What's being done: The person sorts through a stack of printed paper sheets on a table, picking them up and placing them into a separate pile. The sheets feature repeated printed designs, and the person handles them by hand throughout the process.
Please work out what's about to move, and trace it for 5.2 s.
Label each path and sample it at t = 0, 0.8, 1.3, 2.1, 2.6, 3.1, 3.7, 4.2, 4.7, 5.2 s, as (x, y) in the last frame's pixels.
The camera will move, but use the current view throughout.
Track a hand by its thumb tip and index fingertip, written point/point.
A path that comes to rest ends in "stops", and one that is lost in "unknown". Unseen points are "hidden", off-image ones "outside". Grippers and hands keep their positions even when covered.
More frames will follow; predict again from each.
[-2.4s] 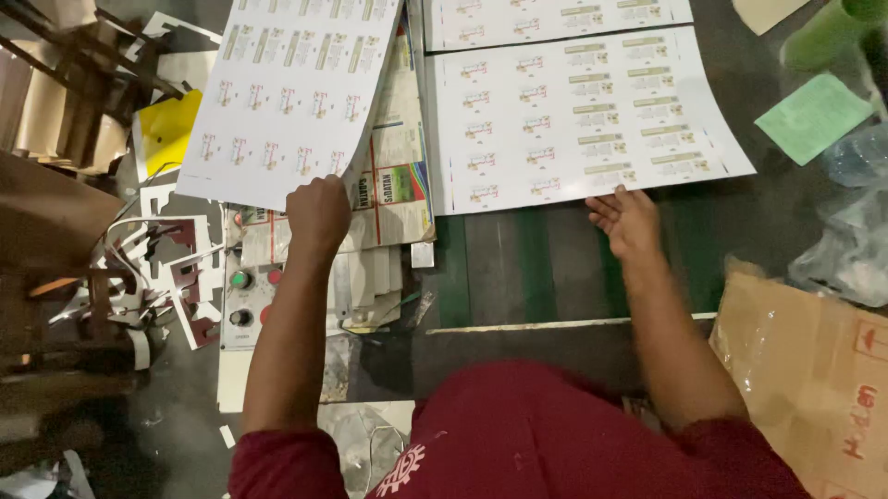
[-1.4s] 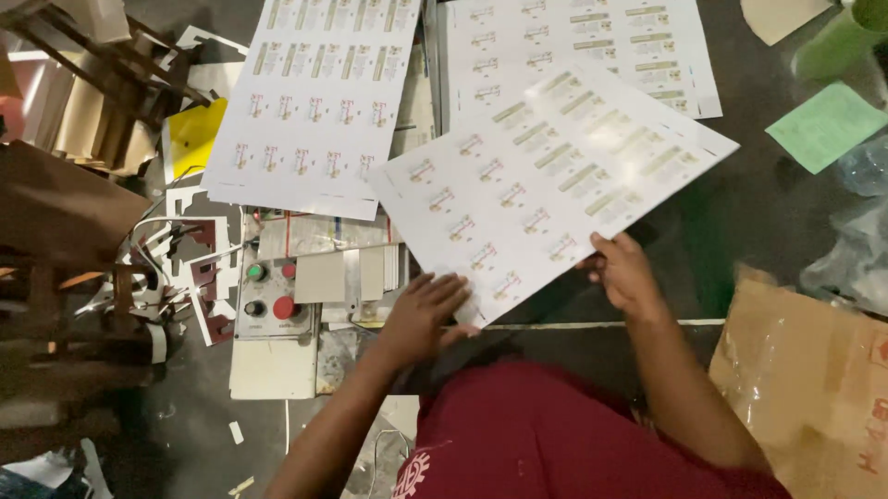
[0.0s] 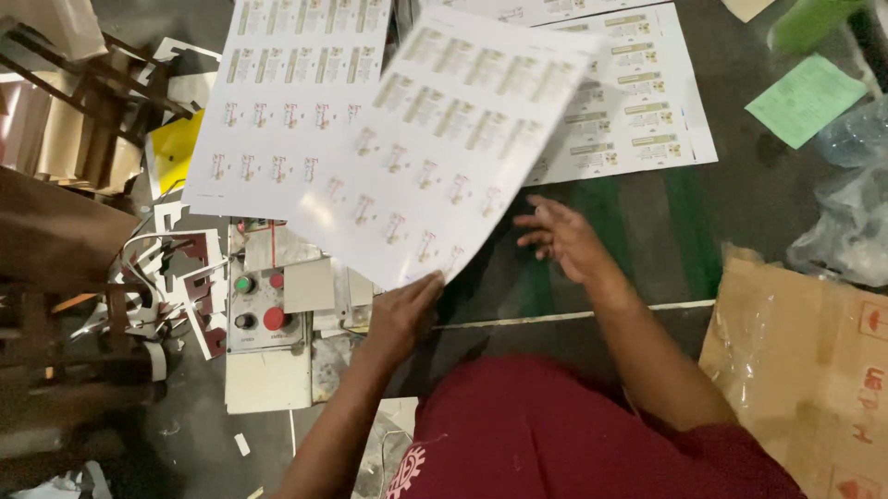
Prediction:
white printed sheet: (444, 146) (597, 196) (576, 158) (544, 61) (544, 61) (544, 61) (544, 61) hidden hidden hidden
white printed sheet: (291, 90) (268, 108) (293, 104) (458, 144) (567, 196) (579, 191) (549, 73) stops
white printed sheet: hidden hidden hidden (295, 98) (295, 98) (284, 113) (289, 122) (439, 178) (568, 193) (596, 196)
left hand: (433, 309)/(439, 278) (348, 196)/(319, 195) (339, 187)/(324, 200) (440, 296)/(447, 273) (379, 237)/(364, 217) (339, 191)/(332, 204) (320, 178)/(316, 188) (474, 321)/(472, 305) (421, 241)/(413, 232) (384, 218)/(378, 213)
right hand: (543, 210)/(527, 204) (636, 256)/(636, 247) (609, 213)/(602, 211) (533, 204)/(522, 200) (619, 243)/(614, 240) (614, 262)/(607, 258) (593, 251)/(583, 246) (535, 214)/(523, 202) (613, 246)/(608, 240) (622, 270)/(616, 265)

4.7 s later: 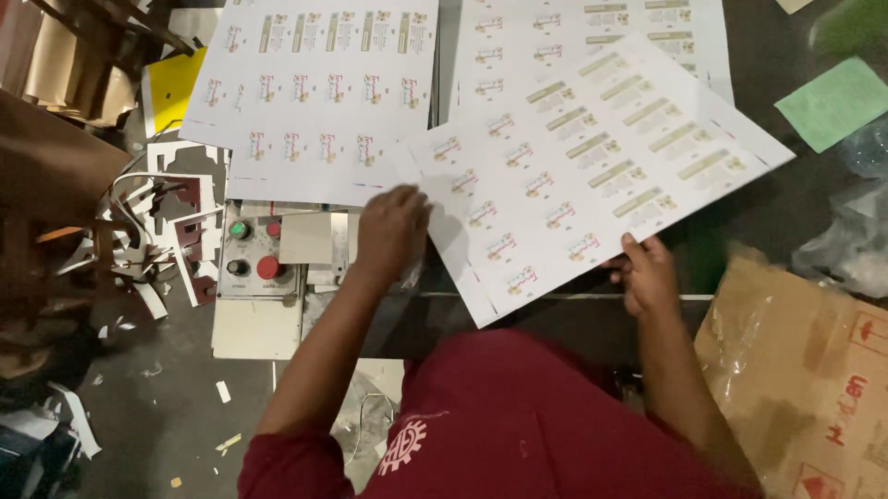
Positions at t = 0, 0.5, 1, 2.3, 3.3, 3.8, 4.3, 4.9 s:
white printed sheet: (590, 173) (621, 178) (592, 143) (582, 22) stops
white printed sheet: (333, 76) (332, 77) (313, 78) (583, 205) (613, 100) stops
white printed sheet: hidden hidden hidden (289, 75) (294, 49) (278, 49) (313, 117) (528, 179)
left hand: (429, 211)/(423, 201) (393, 185)/(387, 178) (361, 177)/(360, 182) (358, 164)/(319, 162) (306, 142)/(298, 147) (299, 138)/(297, 143) (385, 260)/(393, 247) (427, 329)/(419, 305)
right hand: (625, 236)/(620, 230) (631, 262)/(626, 257) (596, 223)/(585, 228) (654, 269)/(649, 261) (627, 237)/(616, 234) (540, 247)/(529, 243) (486, 225)/(476, 219) (595, 221)/(587, 224)

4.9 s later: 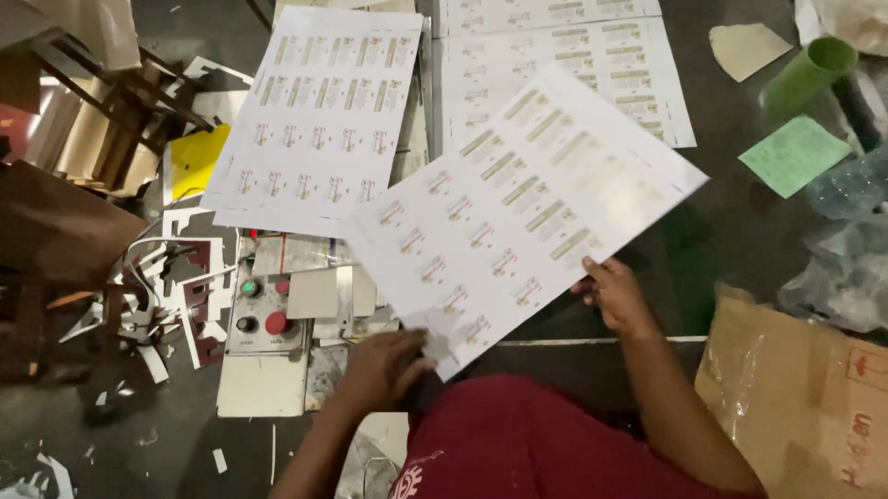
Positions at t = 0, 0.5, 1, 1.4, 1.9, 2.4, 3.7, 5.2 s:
white printed sheet: (520, 215) (582, 202) (585, 151) (585, 151) (585, 151) (585, 151) hidden hidden
white printed sheet: (319, 118) (317, 126) (324, 128) (425, 173) (507, 219) (585, 219) (568, 106) (568, 106)
white printed sheet: hidden hidden hidden (302, 129) (302, 129) (297, 134) (463, 226) (570, 112)
left hand: (429, 365)/(422, 342) (385, 219)/(348, 210) (356, 223)/(357, 229) (434, 327)/(440, 314) (395, 311)/(391, 295) (354, 209)/(327, 214) (412, 357)/(420, 349) (325, 189)/(319, 197)
right hand: (586, 260)/(579, 263) (628, 275)/(622, 274) (602, 243)/(590, 245) (539, 239)/(529, 232) (590, 260)/(583, 259) (648, 289)/(644, 285) (552, 243)/(543, 250) (620, 255)/(610, 255)

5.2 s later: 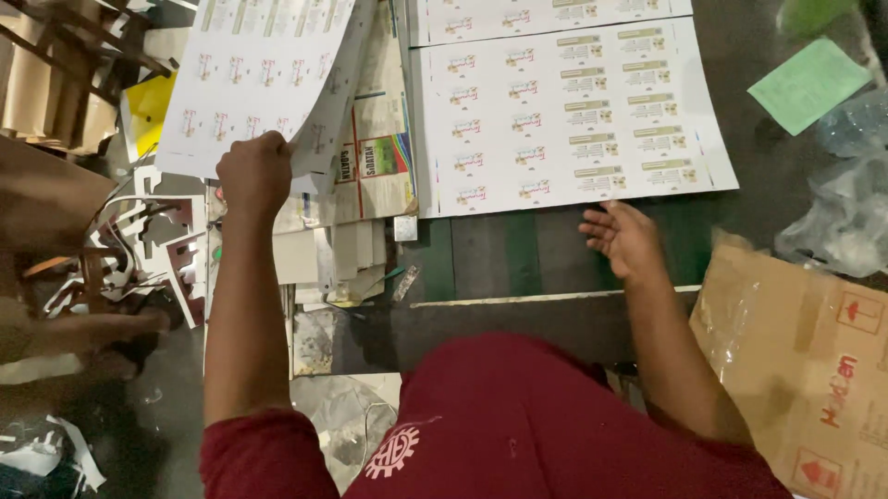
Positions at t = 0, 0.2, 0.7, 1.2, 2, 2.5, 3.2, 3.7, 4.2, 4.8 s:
white printed sheet: (264, 69) (272, 82) (437, 172) (553, 173) (590, 132) (565, 65) (565, 65) (565, 65) (565, 65) hidden
white printed sheet: hidden hidden (260, 76) (253, 79) (268, 68) (265, 68) (445, 157) (583, 165) (582, 128) (556, 63)
white printed sheet: hidden hidden hidden hidden hidden hidden (281, 84) (281, 84) (288, 81) (404, 106)
left hand: (289, 144)/(283, 153) (328, 168)/(334, 170) (402, 301)/(408, 289) (325, 180)/(306, 167) (298, 153)/(292, 161) (307, 154)/(296, 161) (430, 324)/(437, 314) (378, 198)/(369, 182) (345, 171)/(342, 176) (414, 269)/(424, 251)
right hand: (612, 204)/(601, 204) (577, 223)/(568, 216) (550, 176)/(536, 188) (620, 236)/(613, 230) (623, 195)/(611, 194) (578, 225)/(568, 218) (531, 168)/(521, 175) (631, 231)/(626, 227) (599, 200)/(590, 198) (550, 200)/(534, 199)

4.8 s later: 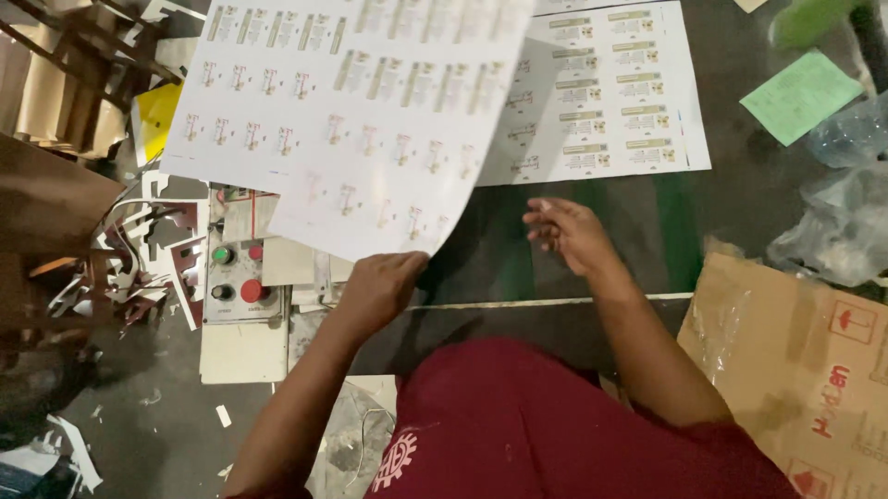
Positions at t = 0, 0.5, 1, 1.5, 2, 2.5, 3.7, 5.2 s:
white printed sheet: (402, 111) (540, 178) (591, 181) (576, 154) (554, 49) (554, 49) (554, 49) hidden
white printed sheet: (257, 76) (257, 76) (257, 79) (276, 77) (437, 124) (540, 189) (576, 146) (576, 146)
white printed sheet: hidden hidden hidden hidden (266, 87) (266, 87) (303, 118) (631, 188)
left hand: (412, 272)/(422, 254) (405, 285)/(398, 259) (338, 166)/(313, 172) (302, 168)/(305, 170) (414, 258)/(421, 247) (357, 213)/(344, 198) (342, 202)/(339, 201) (329, 165)/(314, 167)
right hand: (547, 206)/(533, 205) (612, 219)/(607, 218) (646, 252)/(642, 248) (631, 219)/(622, 221) (561, 208)/(546, 202) (610, 243)/(606, 237) (639, 235)/(629, 236) (664, 280)/(658, 277)

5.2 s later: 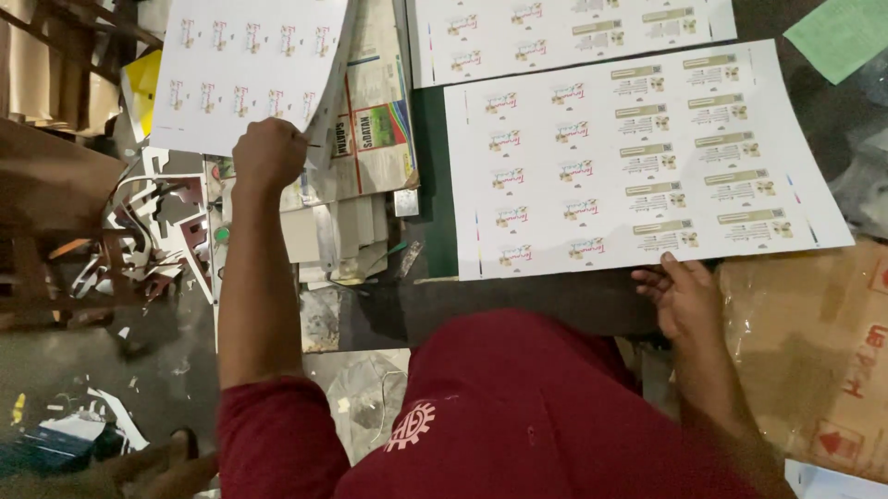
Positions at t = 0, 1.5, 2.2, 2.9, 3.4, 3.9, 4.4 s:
white printed sheet: (631, 159) (542, 52) (542, 52) (542, 52) (542, 52) hidden hidden
white printed sheet: (250, 55) (384, 160) (522, 187) (553, 132) (547, 61) stops
white printed sheet: hidden (238, 66) (237, 111) (241, 75) (233, 50) (352, 123) (521, 151)
left hand: (313, 143)/(298, 145) (442, 292)/(452, 280) (337, 154)/(314, 145) (290, 144)/(291, 144) (285, 132)/(280, 139) (417, 273)/(427, 255) (396, 290)/(396, 270)
right hand: (666, 255)/(661, 251) (539, 192)/(526, 185) (655, 231)/(653, 217) (622, 202)/(612, 201) (592, 215)/(582, 207) (506, 180)/(493, 173) (608, 197)/(603, 195)

